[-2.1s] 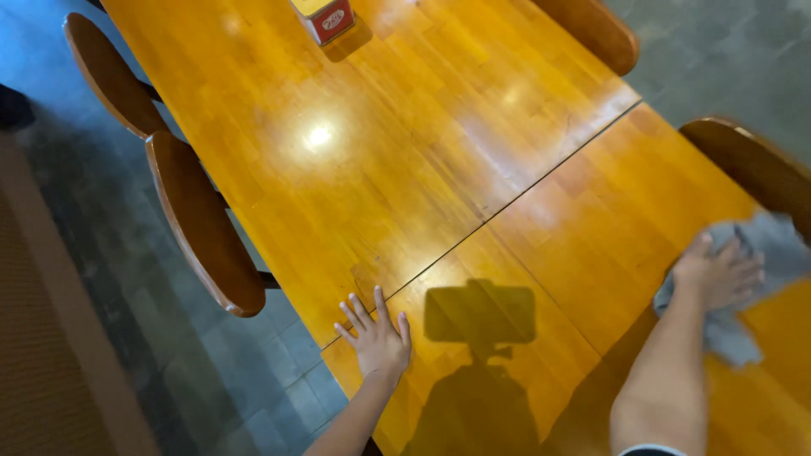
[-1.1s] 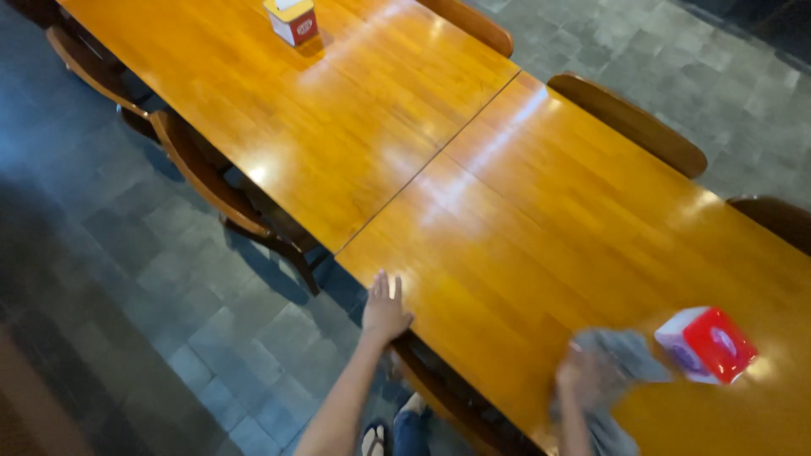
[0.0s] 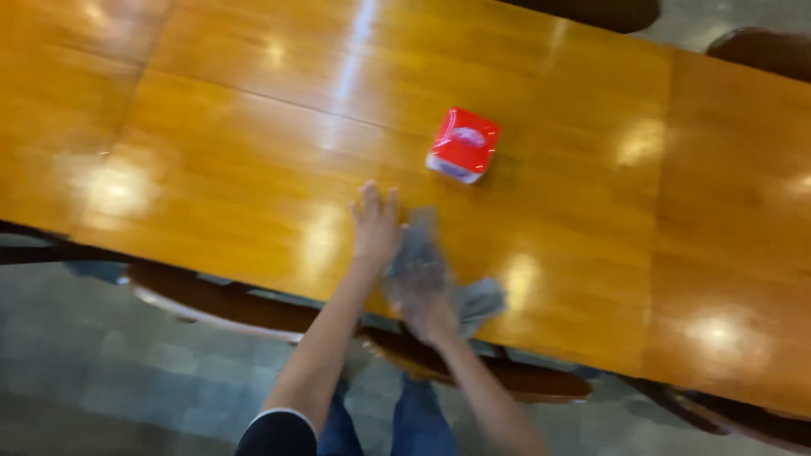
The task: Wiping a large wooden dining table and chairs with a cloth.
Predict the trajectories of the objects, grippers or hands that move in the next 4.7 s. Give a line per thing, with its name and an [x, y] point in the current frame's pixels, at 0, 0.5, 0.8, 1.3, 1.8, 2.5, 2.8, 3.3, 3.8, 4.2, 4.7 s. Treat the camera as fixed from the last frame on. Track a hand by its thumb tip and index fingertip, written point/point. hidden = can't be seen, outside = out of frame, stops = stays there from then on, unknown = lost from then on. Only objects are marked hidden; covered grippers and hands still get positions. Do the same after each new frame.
gray cleaning cloth: [433, 279] [593, 285] [588, 280] [425, 221] [567, 221] [522, 106] [368, 93] [631, 182] [473, 308] [607, 277] [434, 303]
red-lidded tissue box: [463, 146] [390, 149] [327, 141] [335, 143] [333, 175] stops
wooden chair with oval backrest: [222, 305] [222, 305] [222, 305] [222, 305] [222, 305] [222, 305] [222, 305] [222, 305] [222, 305] [222, 305] outside
left hand: [405, 229]/[392, 189] [400, 192]/[405, 150] [337, 179]/[340, 145] [353, 187]/[348, 143] [414, 226]/[408, 197] [413, 225]/[406, 197] [411, 223]/[404, 196] [406, 236]/[399, 205] [427, 251]/[428, 220] [334, 342]/[293, 318] [400, 366]/[338, 404]
right hand: [404, 305]/[405, 277] [554, 273]/[580, 258] [549, 269]/[573, 252] [397, 239]/[395, 212] [526, 215]/[545, 195] [476, 98]/[504, 85] [345, 116]/[343, 92] [605, 154]/[638, 158] [456, 342]/[445, 316] [565, 274]/[589, 253] [434, 349]/[406, 328]

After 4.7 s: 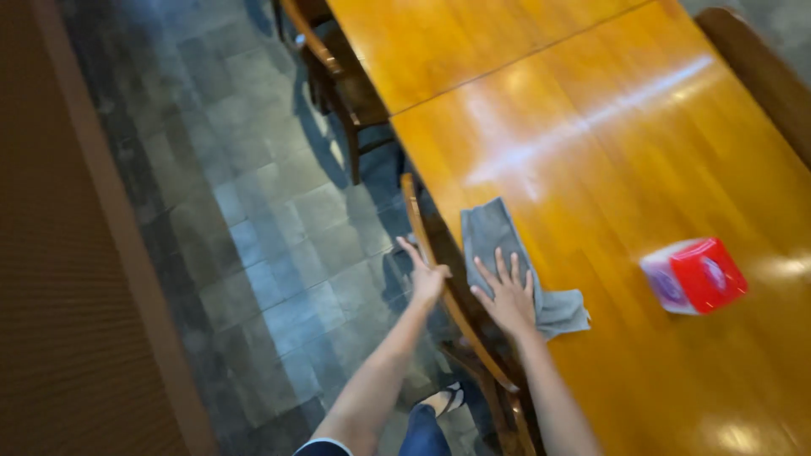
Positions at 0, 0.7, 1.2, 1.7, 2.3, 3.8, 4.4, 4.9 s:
gray cleaning cloth: [511, 270] [517, 230] [378, 329] [371, 353] [332, 368] [451, 247] [462, 202] [369, 207]
wooden chair with oval backrest: [456, 291] [440, 449] [458, 427] [410, 395] [333, 349] [254, 241] [265, 230] [243, 220]
left hand: [445, 271]/[393, 239] [397, 449]/[349, 390] [384, 383]/[384, 376] [334, 366]/[352, 361] [301, 331]/[296, 324] [226, 285]/[225, 272] [233, 280]/[232, 267] [222, 271]/[222, 260]
right hand: [473, 290]/[477, 259] [483, 242]/[475, 201] [370, 337]/[363, 308] [370, 363]/[374, 332] [325, 386]/[343, 358] [439, 233]/[449, 211] [433, 194]/[434, 182] [369, 214]/[359, 194]

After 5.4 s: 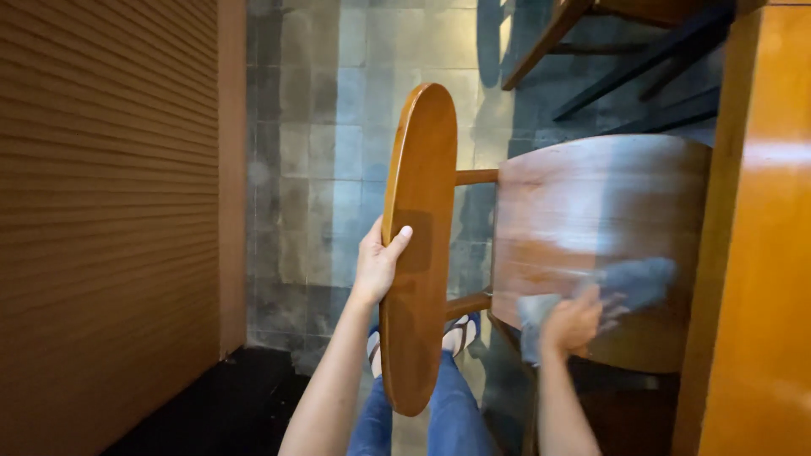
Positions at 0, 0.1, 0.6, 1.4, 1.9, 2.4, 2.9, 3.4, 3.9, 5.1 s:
gray cleaning cloth: [596, 300] [548, 280] [542, 200] [428, 203] [456, 334] [486, 359] [574, 410] [612, 343] [685, 279] [616, 390]
wooden chair with oval backrest: [532, 247] [535, 244] [555, 239] [502, 296] [481, 339] [497, 335] [482, 312] [506, 253] outside outside
left hand: [408, 229]/[407, 216] [411, 224]/[409, 210] [422, 220]/[413, 197] [410, 255]/[417, 245] [438, 288]/[416, 264] [488, 295]/[476, 278] [487, 277]/[473, 260] [511, 241]/[489, 210] [495, 239]/[494, 219] [580, 150]/[612, 110]
right hand: [572, 301]/[592, 288] [530, 291]/[546, 265] [525, 200]/[530, 166] [413, 205]/[414, 167] [452, 340]/[441, 340] [447, 406]/[467, 378] [523, 393]/[571, 374] [564, 320]/[609, 292] [660, 233]/[700, 227] [627, 369]/[659, 403]

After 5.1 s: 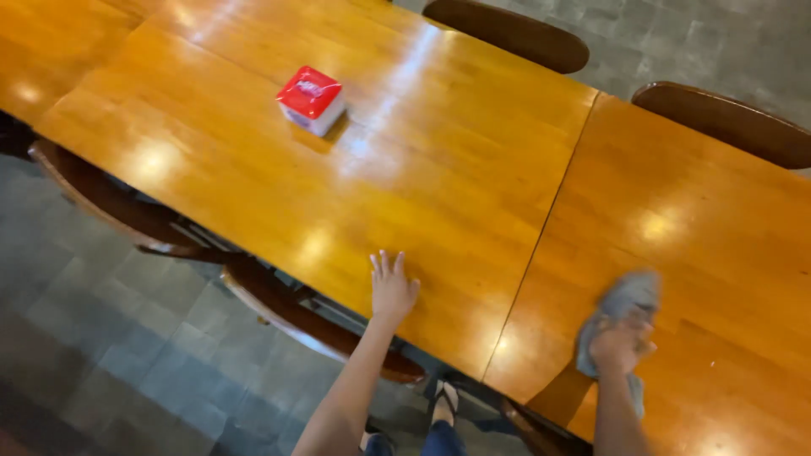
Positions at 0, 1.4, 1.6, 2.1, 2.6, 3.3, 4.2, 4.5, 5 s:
gray cleaning cloth: [618, 332] [543, 207] [565, 244] [565, 335] [609, 393] outside [372, 450] outside outside
wooden chair with oval backrest: [317, 323] [317, 323] [317, 323] [523, 413] outside outside outside outside outside
left hand: [416, 282]/[399, 251] [473, 260]/[450, 233] [400, 304]/[375, 283] [458, 359]/[399, 364] outside outside outside outside outside
right hand: [602, 315]/[635, 305] [515, 195]/[534, 172] [540, 246]/[550, 227] [530, 361]/[522, 320] [564, 411]/[563, 371] outside outside/[380, 452] outside outside

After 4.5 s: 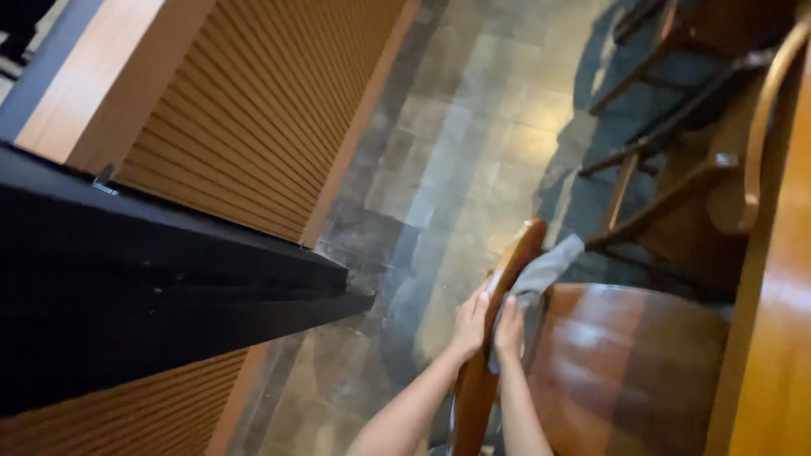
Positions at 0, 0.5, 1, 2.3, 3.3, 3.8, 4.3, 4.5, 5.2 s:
gray cleaning cloth: [535, 289] [511, 262] [498, 263] [573, 299] [570, 285] [662, 330] [655, 334] [621, 227] [683, 234]
wooden chair with oval backrest: [570, 361] [572, 312] [570, 308] [594, 296] [601, 288] [564, 290] [571, 290] [585, 282] [582, 280]
left hand: [484, 293]/[490, 280] [482, 259]/[482, 246] [485, 260]/[469, 238] [496, 242]/[485, 217] [492, 233]/[485, 209] [461, 239]/[453, 217] [471, 242]/[463, 219] [483, 231]/[474, 208] [481, 224]/[474, 200]
right hand: [511, 297]/[512, 296] [491, 285]/[510, 271] [475, 282]/[494, 270] [558, 313]/[558, 296] [552, 294]/[549, 280] [665, 311]/[683, 307] [633, 301]/[643, 300] [593, 242]/[602, 223] [630, 239]/[650, 224]

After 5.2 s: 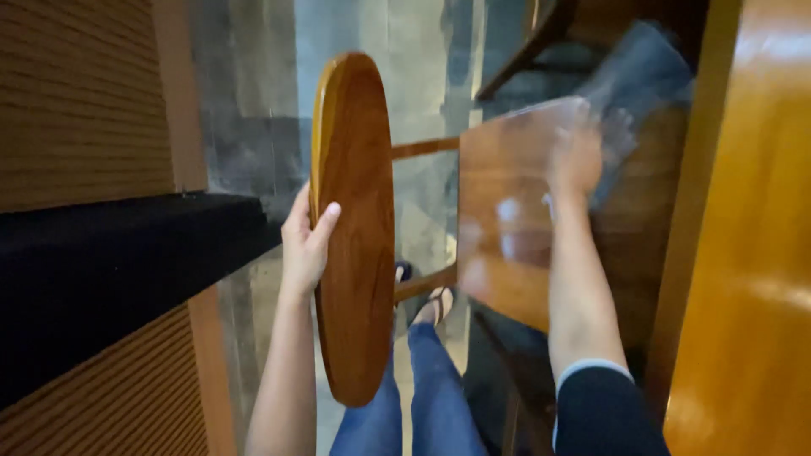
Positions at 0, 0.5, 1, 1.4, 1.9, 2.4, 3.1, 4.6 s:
gray cleaning cloth: [623, 108] [569, 263] [489, 229] [618, 136] [591, 268] [484, 250] [503, 159] [380, 159]
wooden chair with oval backrest: [488, 225] [486, 221] [491, 221] [496, 222] [494, 221] [494, 217] [515, 215] [494, 252]
left hand: [334, 206]/[323, 174] [334, 211]/[323, 180] [335, 209]/[322, 177] [339, 210]/[327, 180] [337, 208]/[324, 178] [332, 203]/[319, 175] [351, 202]/[339, 171] [327, 223]/[344, 203]
right hand: [563, 134]/[585, 106] [555, 276]/[571, 259] [471, 250]/[470, 230] [567, 162]/[583, 137] [570, 282]/[588, 264] [472, 268]/[471, 253] [490, 164]/[490, 142] [381, 142]/[388, 112]

